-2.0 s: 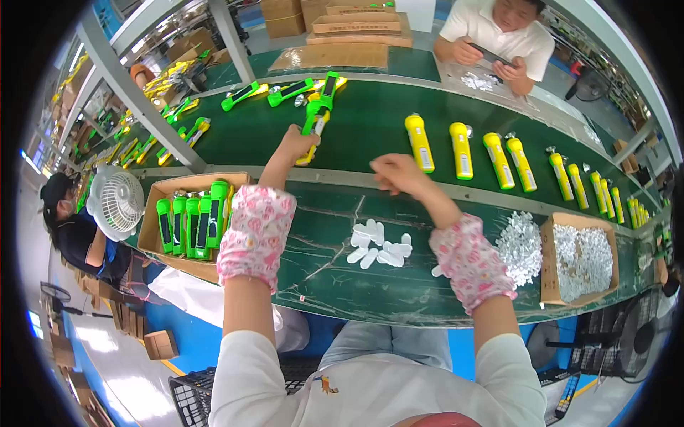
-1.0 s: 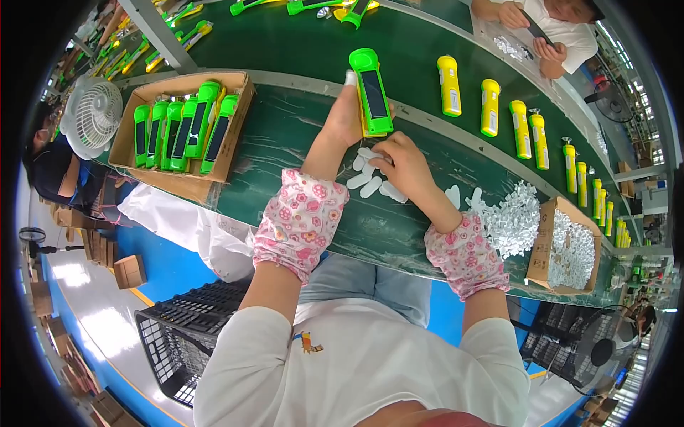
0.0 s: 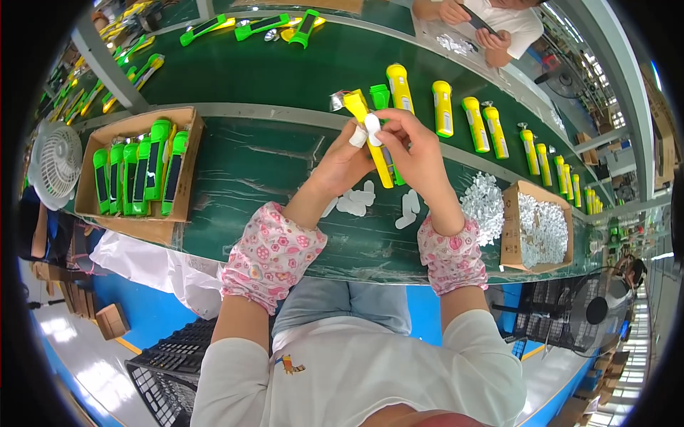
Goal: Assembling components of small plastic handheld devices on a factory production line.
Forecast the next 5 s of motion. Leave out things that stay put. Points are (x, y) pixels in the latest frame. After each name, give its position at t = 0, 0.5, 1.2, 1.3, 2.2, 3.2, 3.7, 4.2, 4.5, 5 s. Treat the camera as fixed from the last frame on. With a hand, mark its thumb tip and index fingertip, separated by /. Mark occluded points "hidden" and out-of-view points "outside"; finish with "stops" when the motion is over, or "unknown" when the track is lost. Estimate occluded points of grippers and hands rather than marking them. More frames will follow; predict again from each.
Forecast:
green and yellow flashlight: (375, 136) (367, 129) (342, 127) (340, 130) (353, 123) (343, 129) (359, 133) (359, 137) stops
white oval plastic cover: (373, 129) (362, 124) (322, 120) (321, 122) hidden hidden hidden hidden hidden hidden
small white switch button: hidden hidden hidden hidden hidden hidden (405, 164) (367, 118) (366, 113) (367, 125)
left hand: (360, 124)/(379, 116) (352, 119)/(360, 107) (335, 117)/(337, 108) (334, 118)/(336, 109) (325, 112)/(345, 111) (325, 111)/(338, 112) (350, 120)/(361, 114) (354, 122)/(361, 119) (354, 120)/(359, 114) (355, 128)/(361, 118)
right hand: (381, 136)/(379, 117) (377, 140)/(388, 106) (371, 132)/(367, 121) (365, 135)/(362, 120) (347, 158)/(347, 124) (426, 205)/(425, 198) (411, 164)/(405, 153) (371, 121)/(373, 115) (372, 114)/(373, 112) (374, 124)/(370, 117)

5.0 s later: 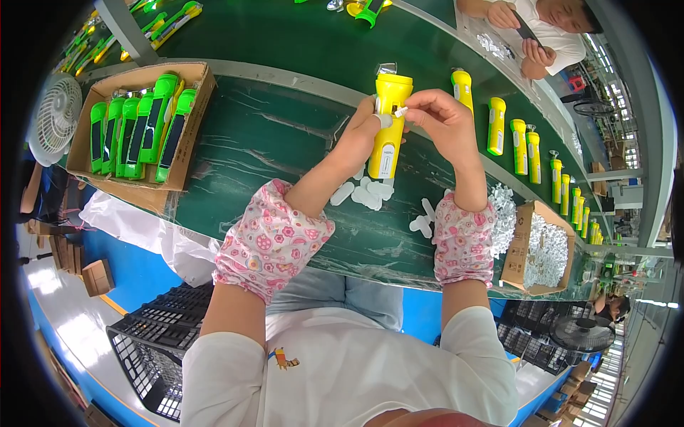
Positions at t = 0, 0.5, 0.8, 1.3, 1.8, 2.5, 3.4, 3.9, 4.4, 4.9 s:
green and yellow flashlight: (389, 126) (382, 122) (386, 93) (368, 53) (385, 56) stops
green and yellow flashlight: (372, 11) (372, 11) (372, 11) (384, 14) (392, 11) (447, 124) (381, 108) (416, 133) (415, 136) (397, 130)
white oval plastic cover: hidden hidden hidden hidden hidden hidden (375, 183) (448, 138) (414, 131) (377, 112)
left hand: (387, 113)/(393, 103) (378, 124)/(380, 96) (385, 79)/(385, 70) (383, 67)/(352, 43) (364, 46)/(355, 35) (350, 72)/(397, 78) (368, 84)/(387, 87) (390, 105)/(417, 104) (402, 124)/(413, 110) (386, 113)/(395, 105)
right hand: (409, 113)/(406, 104) (391, 111)/(414, 79) (422, 72)/(435, 54) (402, 16)/outside (410, 17)/outside (445, 143)/(468, 120) (388, 194)/(388, 184) (450, 149)/(451, 140) (419, 142)/(423, 123) (413, 158)/(422, 131)

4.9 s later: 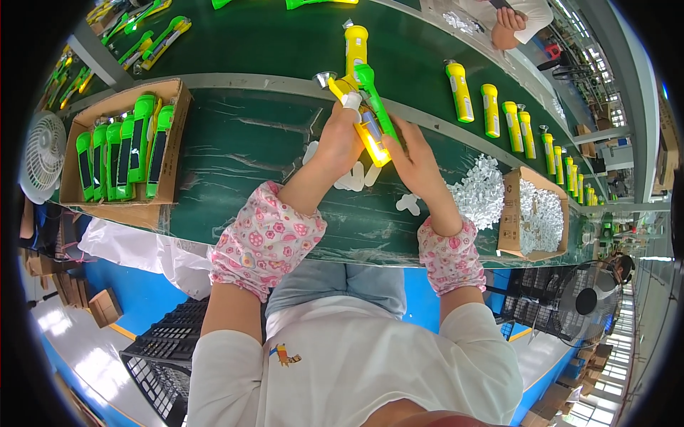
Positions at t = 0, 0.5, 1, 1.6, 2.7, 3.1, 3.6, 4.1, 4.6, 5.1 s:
green and yellow flashlight: (367, 115) (357, 114) (365, 107) (370, 105) (381, 119) (375, 113) (347, 54) (313, 29) (303, 21) (347, 38)
green and yellow flashlight: (312, 2) (312, 2) (312, 2) (312, 2) (312, 2) (312, 2) (312, 2) (335, 5) (351, 1) (370, 72)
left hand: (355, 100)/(364, 92) (351, 107)/(354, 98) (339, 87)/(349, 84) (329, 89)/(343, 100) (372, 119)/(375, 105) (372, 123)/(369, 100) (350, 50)/(352, 49) (340, 42)/(326, 38) (342, 34)/(332, 21) (348, 60)/(370, 57)
right hand: (388, 139)/(394, 113) (384, 143)/(386, 116) (373, 152)/(374, 118) (446, 182)/(445, 171) (392, 115)/(390, 107) (381, 113)/(395, 83) (394, 69)/(401, 47) (366, 11)/outside (373, 19)/(376, 4) (390, 126)/(402, 92)

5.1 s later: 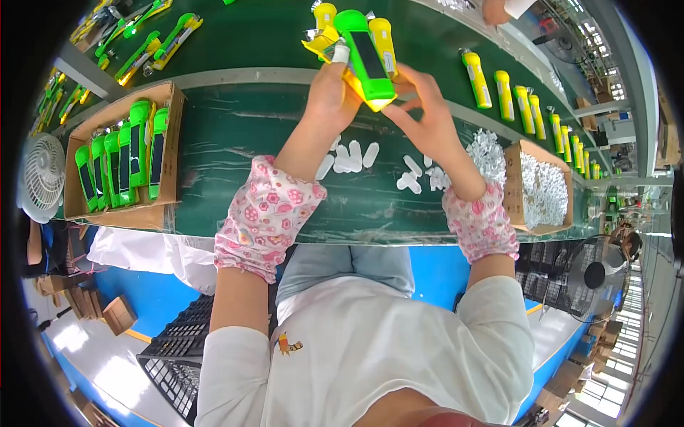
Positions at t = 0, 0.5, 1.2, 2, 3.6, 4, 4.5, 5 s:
green and yellow flashlight: (361, 60) (348, 87) (383, 101) (357, 101) (365, 113) (371, 106) (372, 110) (348, 101)
white oval plastic cover: (371, 155) (379, 152) (383, 102) (334, 93) hidden hidden hidden hidden
left hand: (338, 49)/(360, 45) (313, 69)/(345, 62) (375, 101)/(379, 79) (347, 90)/(351, 80) (345, 92)/(362, 94) (366, 97)/(371, 85) (374, 116)/(364, 91) (345, 84)/(353, 79)
right hand: (385, 112)/(395, 77) (391, 157)/(386, 149) (391, 112)/(387, 86) (386, 121)/(382, 95) (430, 135)/(427, 126) (392, 96)/(390, 88) (379, 102)/(389, 69) (349, 128)/(358, 86)

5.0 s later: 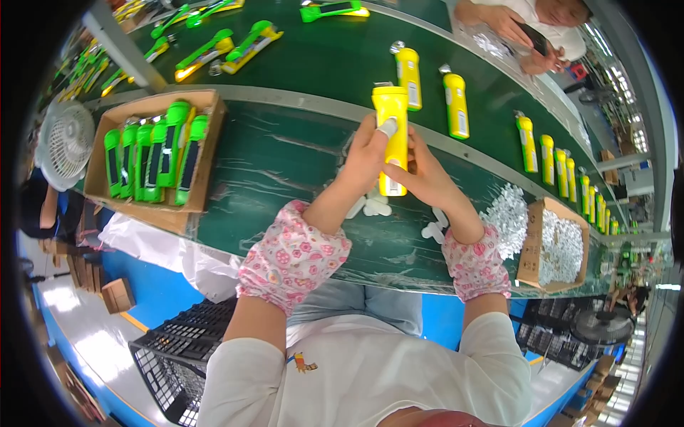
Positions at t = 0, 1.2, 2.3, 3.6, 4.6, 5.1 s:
green and yellow flashlight: (392, 140) (378, 61) (431, 79) stops
green and yellow flashlight: (251, 47) (304, 43) (390, 50) (390, 50) (390, 50) (315, 58)
left hand: (391, 122)/(399, 117) (298, 69)/(283, 50) (353, 140)/(361, 126) (362, 143)/(371, 131) (350, 124)/(352, 111) (310, 73)/(282, 57)
right hand: (388, 166)/(401, 124) (369, 71)/(392, 75) (614, 315)/(591, 322) (603, 313)/(591, 303) (605, 323)/(607, 327) unknown

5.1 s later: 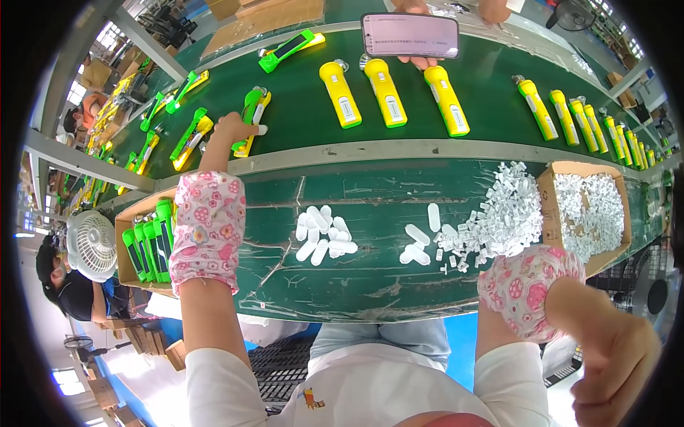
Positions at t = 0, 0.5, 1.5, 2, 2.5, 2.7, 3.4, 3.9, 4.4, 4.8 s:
green and yellow flashlight: (251, 120) (257, 115) (463, 155) (455, 153) (263, 177) (244, 169) (257, 175) (292, 185) (297, 204) (315, 200)
left hand: (264, 129)/(238, 123) (267, 130)/(253, 120) (384, 186)/(420, 193) (385, 202)/(414, 198) (272, 152)/(306, 131) (246, 148)/(264, 129) (286, 150)/(304, 132) (295, 148)/(332, 127) (319, 167)/(350, 130) (343, 159)/(361, 142)

